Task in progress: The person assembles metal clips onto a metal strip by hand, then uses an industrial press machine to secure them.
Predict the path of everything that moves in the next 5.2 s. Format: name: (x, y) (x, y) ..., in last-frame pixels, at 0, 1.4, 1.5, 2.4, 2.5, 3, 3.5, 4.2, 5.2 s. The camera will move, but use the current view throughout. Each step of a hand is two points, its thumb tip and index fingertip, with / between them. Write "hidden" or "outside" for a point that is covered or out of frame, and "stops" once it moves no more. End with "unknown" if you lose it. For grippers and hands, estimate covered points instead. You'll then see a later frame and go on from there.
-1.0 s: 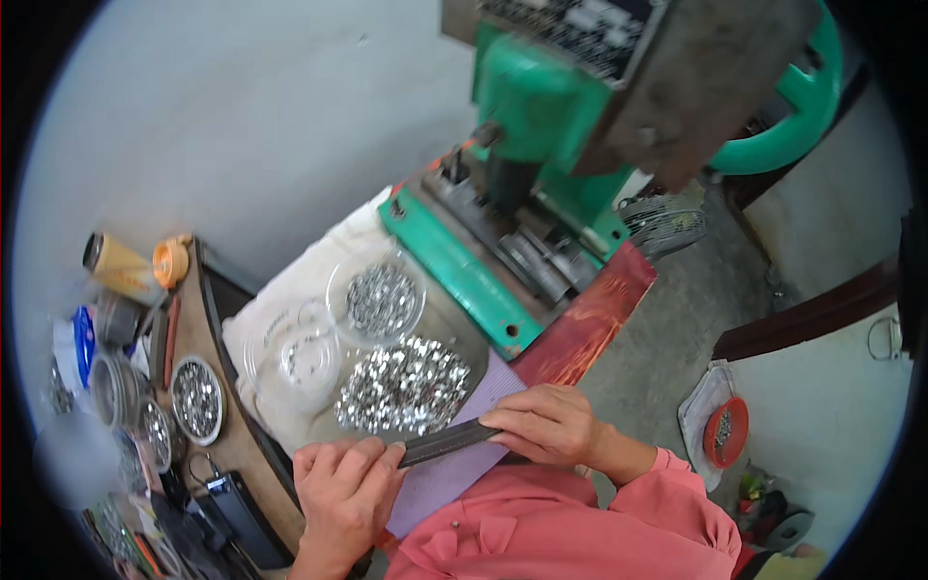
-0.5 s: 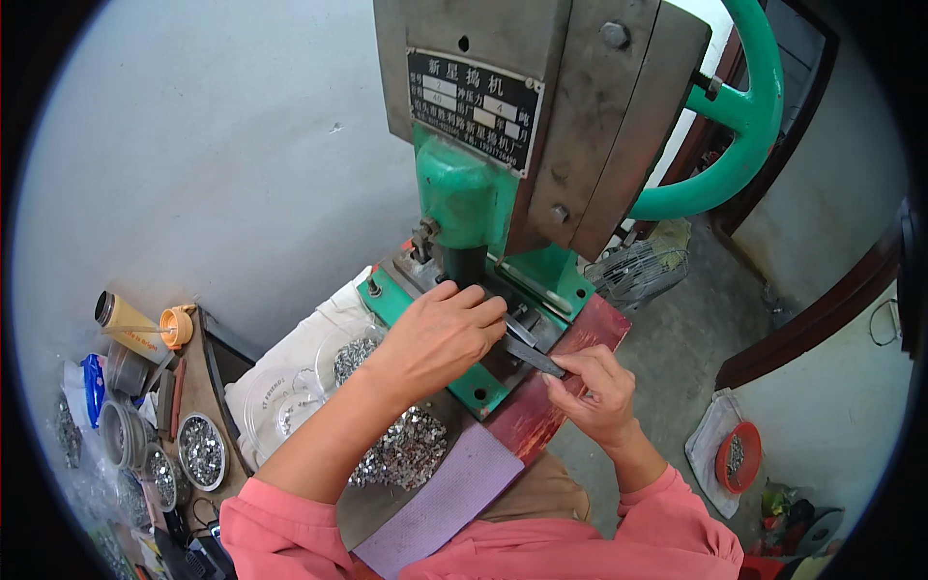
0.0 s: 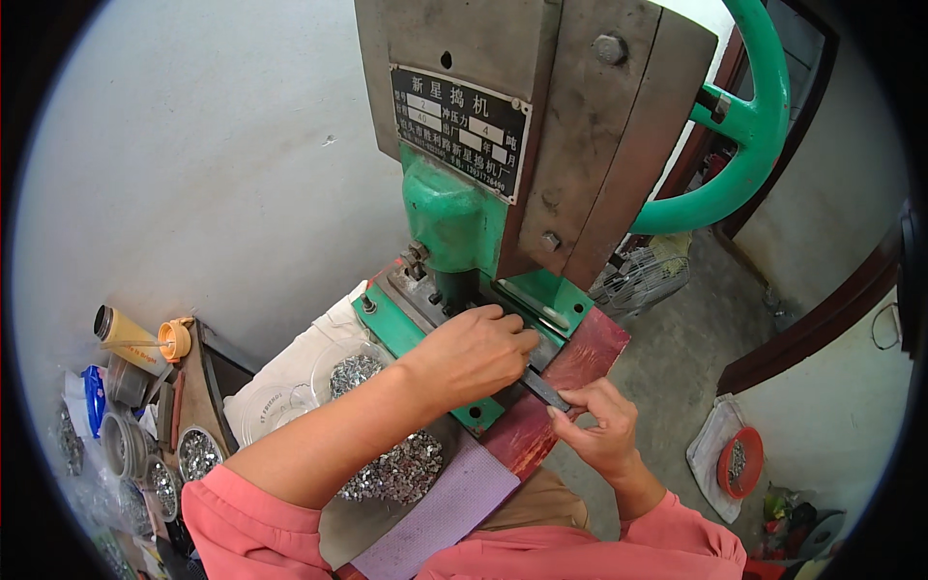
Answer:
long dark metal strip: (528, 378) (502, 354) (501, 353) (497, 354) (497, 352) (480, 336) (470, 318) (468, 323) (474, 328)
green press handwheel: (721, 116) (721, 116) (721, 116) (721, 116) (728, 137) (755, 135) (769, 134) (756, 136) hidden
left hand: (506, 365)/(498, 363) (492, 391)/(501, 352) (491, 390)/(501, 352) (510, 398)/(453, 335) (510, 398)/(453, 335) (494, 364)/(441, 309) (486, 343)/(432, 291) (487, 345)/(431, 292) (489, 356)/(434, 302)
right hand: (550, 409)/(560, 396) (514, 327)/(515, 329) (511, 325)/(513, 328) (748, 208)/(742, 182) (742, 181)/(731, 165) (773, 53)/(768, 68) (777, 40)/(767, 38) (767, 137)/(760, 129) (780, 113)/(772, 107)

